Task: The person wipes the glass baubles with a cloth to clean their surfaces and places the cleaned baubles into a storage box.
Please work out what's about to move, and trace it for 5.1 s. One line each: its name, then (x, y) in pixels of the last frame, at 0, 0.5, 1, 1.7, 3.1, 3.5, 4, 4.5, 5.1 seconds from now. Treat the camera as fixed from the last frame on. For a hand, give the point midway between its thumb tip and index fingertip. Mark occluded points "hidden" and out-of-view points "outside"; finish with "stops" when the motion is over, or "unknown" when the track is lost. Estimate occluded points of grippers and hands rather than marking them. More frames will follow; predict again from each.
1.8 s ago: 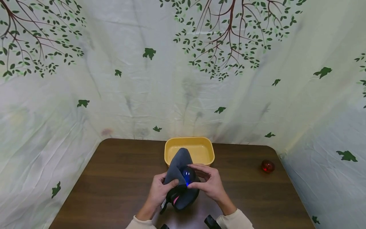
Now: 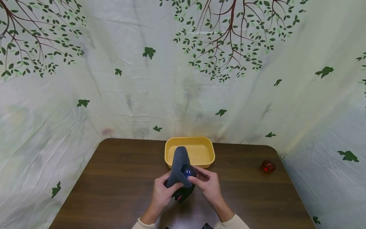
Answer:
dark gray cloth: (178, 173) (175, 181) (176, 177) (177, 174) (171, 176) (171, 182) (173, 176) (171, 180) (173, 175)
blue glass bauble: (189, 173) (187, 179) (188, 176) (188, 176) (181, 177) (182, 179) (182, 181) (181, 179) (183, 176)
left hand: (177, 177) (171, 178) (176, 179) (176, 177) (168, 178) (169, 181) (169, 179) stops
right hand: (184, 171) (181, 177) (183, 174) (183, 174) (177, 176) (177, 177) (178, 175) (177, 177) (179, 174)

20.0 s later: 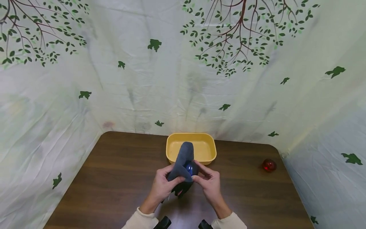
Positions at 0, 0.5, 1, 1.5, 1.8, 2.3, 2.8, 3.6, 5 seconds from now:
dark gray cloth: (181, 169) (180, 168) (180, 169) (180, 168) (179, 166) (181, 167) (181, 167) (181, 168) (173, 166)
blue glass bauble: (191, 169) (191, 168) (191, 167) (190, 165) (190, 164) (191, 165) (191, 165) (192, 165) (203, 155)
left hand: (180, 171) (179, 169) (179, 171) (178, 169) (177, 167) (179, 170) (179, 169) (181, 170) (168, 166)
right hand: (187, 168) (187, 167) (188, 168) (187, 166) (186, 167) (188, 167) (188, 167) (188, 166) (199, 154)

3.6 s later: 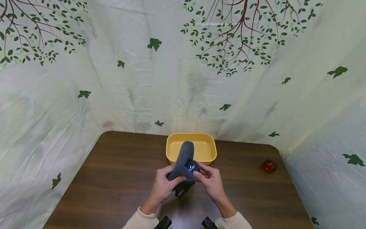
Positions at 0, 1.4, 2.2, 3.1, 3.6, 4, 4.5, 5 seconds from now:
dark gray cloth: (181, 169) (173, 166) (168, 167) stops
blue glass bauble: (193, 168) (204, 157) (199, 151) (179, 156) stops
left hand: (181, 171) (168, 166) (162, 167) stops
right hand: (188, 167) (199, 155) (194, 149) (195, 149) (195, 148) (202, 148) (226, 152) (254, 156)

